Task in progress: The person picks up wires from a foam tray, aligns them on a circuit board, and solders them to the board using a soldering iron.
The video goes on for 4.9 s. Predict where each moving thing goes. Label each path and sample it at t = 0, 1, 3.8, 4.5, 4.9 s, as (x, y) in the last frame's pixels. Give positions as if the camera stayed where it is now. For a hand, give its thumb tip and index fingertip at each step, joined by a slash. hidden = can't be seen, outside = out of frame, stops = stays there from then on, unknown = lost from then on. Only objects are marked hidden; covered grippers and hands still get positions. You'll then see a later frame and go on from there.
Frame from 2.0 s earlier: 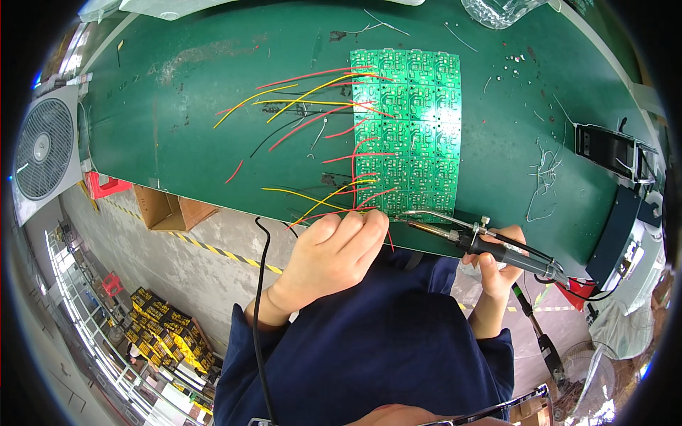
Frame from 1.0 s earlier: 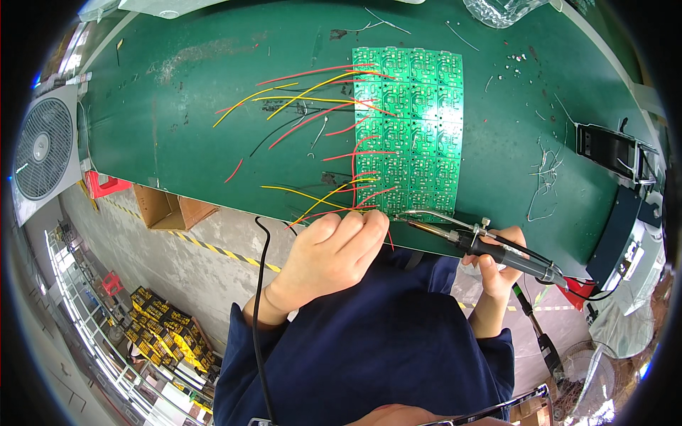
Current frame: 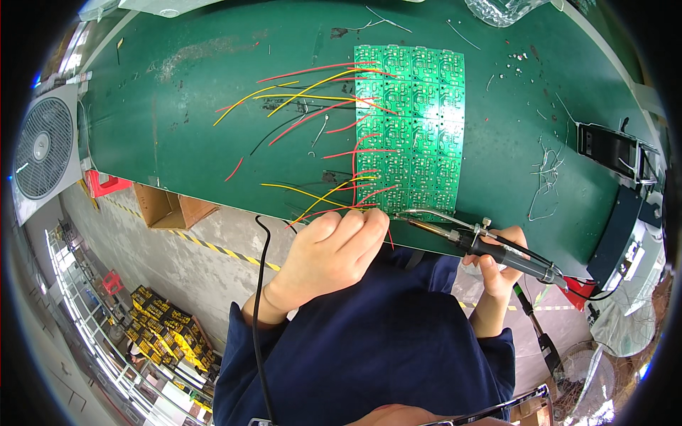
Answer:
left hand: (363, 234)/(377, 217) (365, 227)/(373, 215) (360, 217)/(360, 211) (233, 191)/(228, 183) (236, 171)/(233, 168)

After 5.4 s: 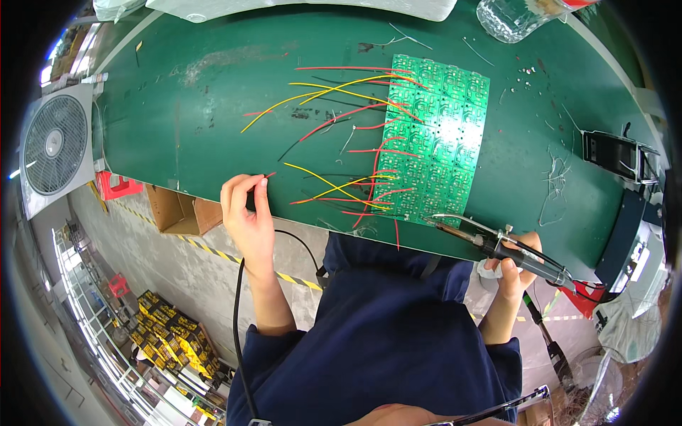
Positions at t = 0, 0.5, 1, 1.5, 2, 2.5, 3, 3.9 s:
soldering iron with solder feeder: (509, 252) (505, 255) (494, 265) (493, 258) stops
short red wire: (269, 176) (324, 199) (393, 229) (392, 229) (385, 240) (383, 227) (388, 231) (399, 224)
left hand: (265, 183)/(260, 178) (268, 217)/(269, 213) (379, 231)/(377, 226) (371, 228)/(378, 224) (374, 243)/(372, 238) (367, 237)/(370, 231) (370, 246)/(377, 231) (379, 230)/(388, 223)
right hand: (503, 260)/(511, 248) (502, 262)/(509, 249) (485, 270)/(495, 255) (487, 266)/(495, 251) unknown

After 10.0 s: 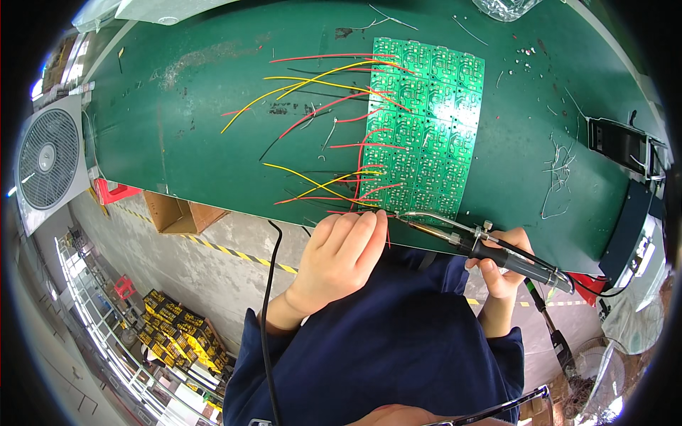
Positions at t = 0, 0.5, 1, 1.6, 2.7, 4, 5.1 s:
soldering iron with solder feeder: (490, 252) (490, 253) (490, 254) (493, 254) (498, 253) (505, 246) (505, 247)
short red wire: (390, 216) (390, 216) (390, 216) (390, 216) (392, 216) (372, 216) (372, 216)
black wire: (281, 136) (281, 136) (281, 136) (281, 136) (281, 136) hidden (247, 142)
left hand: (369, 228)/(377, 217) (370, 228)/(378, 217) (370, 228)/(378, 217) (368, 231)/(377, 218) (367, 238)/(383, 215) (264, 136)/(258, 131) (240, 151)/(234, 154)
right hand: (480, 260)/(491, 242) (479, 260)/(490, 243) (481, 260)/(492, 244) (485, 262)/(495, 245) (491, 259)/(502, 244) (494, 252)/(502, 241) (495, 252)/(503, 240)

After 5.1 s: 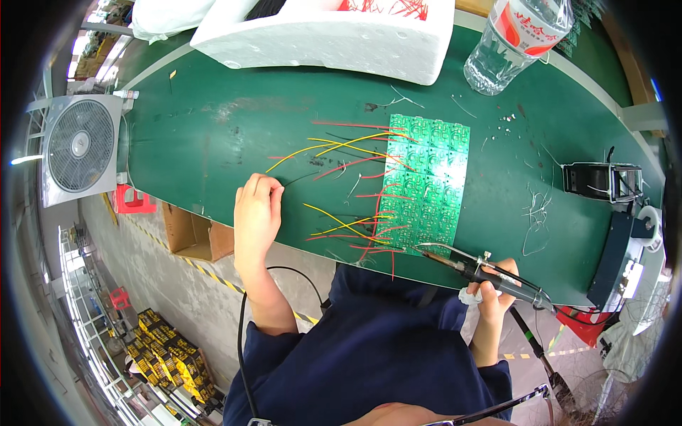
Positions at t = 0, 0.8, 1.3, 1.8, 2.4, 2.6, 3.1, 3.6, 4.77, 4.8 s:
long yellow wire: (302, 150) (310, 147) (243, 164) (295, 189) (363, 242) (380, 251) (382, 250) (366, 245) (390, 250) (390, 250)
left hand: (280, 189)/(276, 191) (301, 151)/(299, 149) (240, 169)/(238, 168) (283, 192)/(293, 189) (356, 242)/(357, 234) (371, 252)/(372, 248) (369, 252)/(377, 247) (355, 248)/(362, 241) (374, 255)/(382, 248) (374, 255)/(383, 248)

